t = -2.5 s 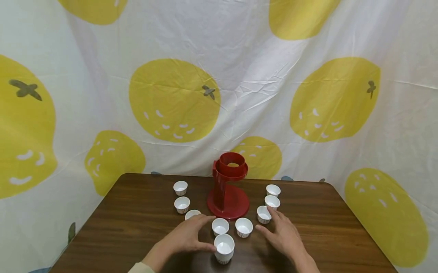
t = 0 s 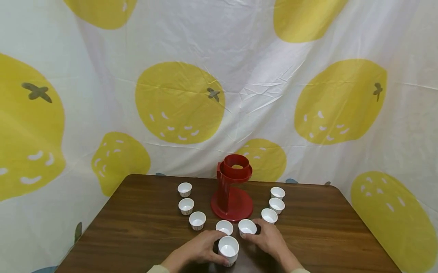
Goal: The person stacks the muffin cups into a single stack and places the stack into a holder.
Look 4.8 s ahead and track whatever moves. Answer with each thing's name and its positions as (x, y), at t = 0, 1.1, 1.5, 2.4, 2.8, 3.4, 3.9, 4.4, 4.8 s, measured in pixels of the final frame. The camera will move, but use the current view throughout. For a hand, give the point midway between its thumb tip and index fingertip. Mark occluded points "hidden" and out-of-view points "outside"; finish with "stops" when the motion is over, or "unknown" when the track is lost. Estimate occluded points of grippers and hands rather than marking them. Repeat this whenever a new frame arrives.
white paper muffin cup: (247, 228) (240, 231) (234, 235) (229, 244) stops
right hand: (247, 225) (241, 227) (236, 230) (231, 238) (233, 236) (240, 225) (256, 215) (276, 211) (277, 212)

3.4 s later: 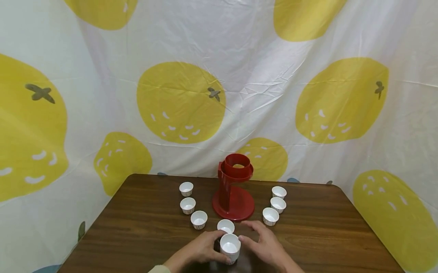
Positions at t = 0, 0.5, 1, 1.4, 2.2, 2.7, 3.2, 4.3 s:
white paper muffin cup: (270, 217) (270, 217) (270, 217) (270, 217) (270, 216) (270, 216) (267, 215) (259, 220)
right hand: (241, 224) (257, 214) (277, 210) (278, 211) (270, 211) (270, 210) (267, 209) (259, 213)

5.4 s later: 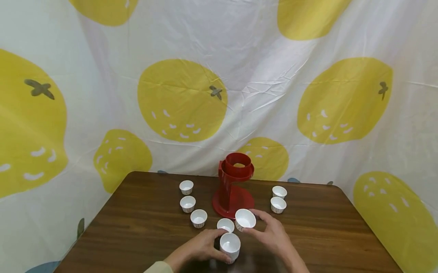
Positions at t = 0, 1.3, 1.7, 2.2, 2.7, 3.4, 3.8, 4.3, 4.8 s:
white paper muffin cup: (245, 220) (234, 235) (233, 237) (230, 240) stops
right hand: (246, 215) (235, 228) (235, 230) (233, 234) (233, 238) (235, 235) (237, 233) (242, 226) (255, 217)

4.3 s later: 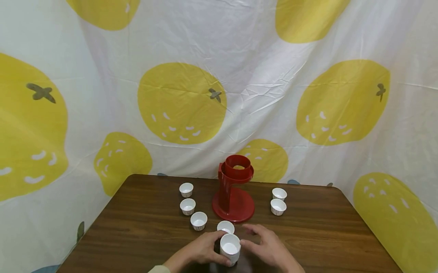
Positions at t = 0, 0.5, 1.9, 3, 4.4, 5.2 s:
right hand: (242, 227) (255, 218) (285, 205) (281, 203) (275, 203) (272, 203)

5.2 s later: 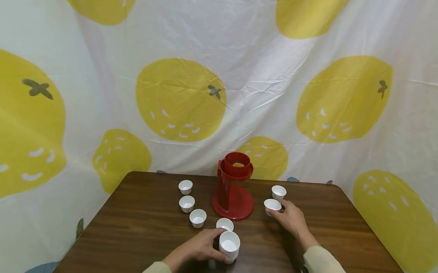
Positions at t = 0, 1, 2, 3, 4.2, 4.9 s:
white paper muffin cup: (272, 206) (269, 209) (252, 219) (236, 230) (231, 236) (229, 242)
right hand: (271, 201) (268, 202) (251, 213) (235, 224) (231, 230) (231, 234)

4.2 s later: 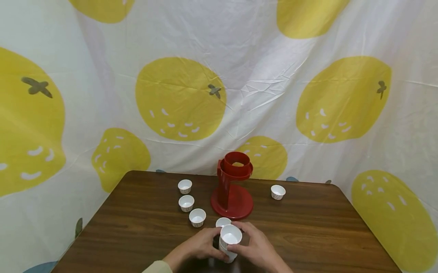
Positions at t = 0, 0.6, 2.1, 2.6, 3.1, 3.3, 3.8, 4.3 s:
right hand: (231, 229) (231, 234) (237, 225) (240, 223) (245, 220) (248, 218) (259, 211) (268, 204)

